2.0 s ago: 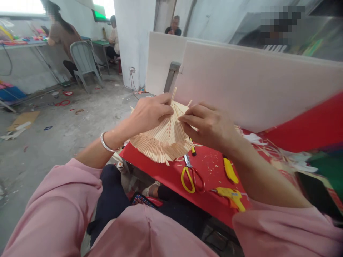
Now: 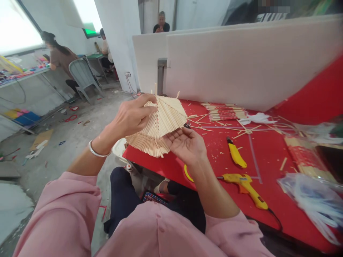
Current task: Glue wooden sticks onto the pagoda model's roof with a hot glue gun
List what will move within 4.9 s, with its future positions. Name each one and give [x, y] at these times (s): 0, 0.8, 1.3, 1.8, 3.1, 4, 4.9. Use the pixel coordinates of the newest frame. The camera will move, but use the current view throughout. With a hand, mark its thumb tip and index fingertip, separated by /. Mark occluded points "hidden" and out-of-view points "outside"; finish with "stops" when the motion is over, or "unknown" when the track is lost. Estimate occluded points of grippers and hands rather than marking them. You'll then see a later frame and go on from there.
left hand: [146, 111]/[156, 113] [148, 115]/[156, 114] [148, 116]/[156, 114] [153, 111]/[156, 112] [149, 114]/[159, 114] [153, 106]/[155, 112] [154, 111]/[157, 111]
right hand: [181, 128]/[179, 127] [181, 118]/[168, 105] [178, 118]/[169, 105] [179, 120]/[171, 104] stops

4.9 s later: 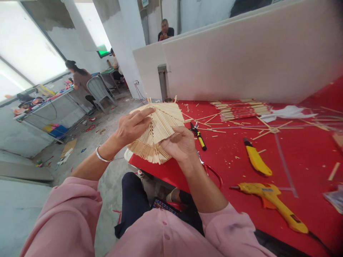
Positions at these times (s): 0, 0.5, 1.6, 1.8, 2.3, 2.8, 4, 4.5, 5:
yellow hot glue gun: [269, 196] [269, 196] [269, 196] [269, 196] [269, 196] [269, 196] [269, 196] [261, 194] [232, 161]
left hand: [148, 119]/[151, 118] [149, 120]/[150, 122] [147, 121]/[152, 120] [146, 122]/[153, 121] [147, 122]/[153, 119] [145, 122]/[151, 120] [144, 164]/[149, 162] [184, 208]/[182, 205] [150, 183]/[155, 187]
right hand: [171, 128]/[164, 112] [171, 128]/[165, 111] [171, 128]/[165, 114] [171, 128]/[165, 112] [171, 128]/[164, 112] [171, 130]/[164, 113] [231, 197]/[225, 183] [269, 209]/[271, 208] unknown

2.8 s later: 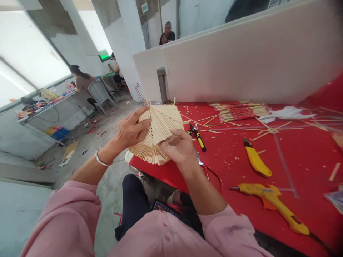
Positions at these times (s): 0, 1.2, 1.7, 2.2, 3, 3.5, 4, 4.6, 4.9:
yellow hot glue gun: [270, 196] [270, 196] [258, 195] [226, 163] [164, 100] [162, 100] [160, 100] [162, 102] [162, 103]
left hand: [144, 124]/[150, 122] [143, 164]/[148, 162] [183, 209]/[181, 205] [149, 183]/[154, 187] [150, 177]/[154, 182] [151, 177]/[155, 183] stops
right hand: [169, 131]/[163, 115] [230, 198]/[224, 184] [270, 211]/[272, 210] unknown

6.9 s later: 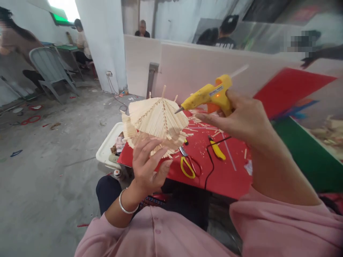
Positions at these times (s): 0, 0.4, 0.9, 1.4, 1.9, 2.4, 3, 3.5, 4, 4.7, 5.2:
yellow hot glue gun: [212, 95] [216, 162] [207, 155] stops
left hand: [169, 160]/[170, 151] [207, 182]/[216, 180] [197, 140]/[207, 145] [204, 135]/[210, 135] [204, 132]/[206, 140] [206, 136]/[209, 144] [208, 134]/[205, 136] [194, 142]/[201, 135] [200, 132]/[199, 131] [196, 134]/[195, 134] [202, 134]/[201, 137]
right hand: [199, 113]/[218, 109] [223, 167]/[220, 165] [216, 158]/[210, 146] [222, 150]/[214, 148] [215, 137]/[213, 140] [214, 137]/[211, 139] [214, 138]/[213, 139] [206, 129]/[204, 129] [198, 127]/[196, 128] [180, 113]/[180, 113] unknown

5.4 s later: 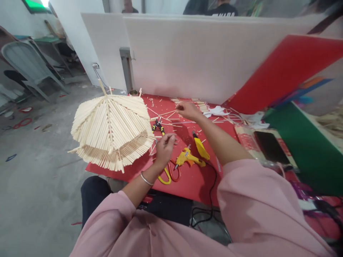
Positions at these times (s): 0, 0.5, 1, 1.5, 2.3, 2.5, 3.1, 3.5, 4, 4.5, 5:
short wooden stick piece: hidden hidden [168, 107] [172, 165] [87, 164] [97, 147] [98, 127] [99, 126] [114, 110] [115, 110] [117, 112]
left hand: [174, 134]/[175, 136] [169, 136]/[171, 136] [171, 137]/[175, 137] [171, 171]/[182, 171] [84, 163]/[97, 166] [99, 145]/[98, 155] [94, 128]/[92, 133] [101, 129]/[96, 133] [99, 111]/[102, 112] [105, 112]/[107, 115] [104, 110]/[108, 114]
right hand: [175, 111]/[174, 111] [167, 110]/[165, 106] [165, 106]/[166, 101] [178, 162]/[168, 131] [102, 161]/[80, 162] [99, 147]/[100, 147] [97, 130]/[108, 133] [89, 129]/[109, 131] [117, 113]/[117, 113] [120, 113]/[117, 115] [120, 115]/[118, 116]

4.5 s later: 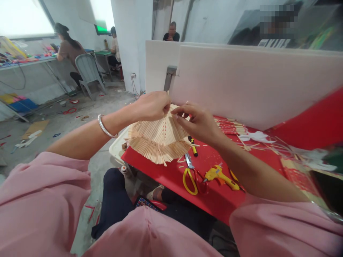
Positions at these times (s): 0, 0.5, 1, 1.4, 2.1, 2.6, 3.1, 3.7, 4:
left hand: [163, 113]/[164, 116] [161, 112]/[164, 115] [163, 112]/[166, 116] [165, 112]/[164, 114] [156, 109]/[163, 113] [155, 113]/[165, 115] stops

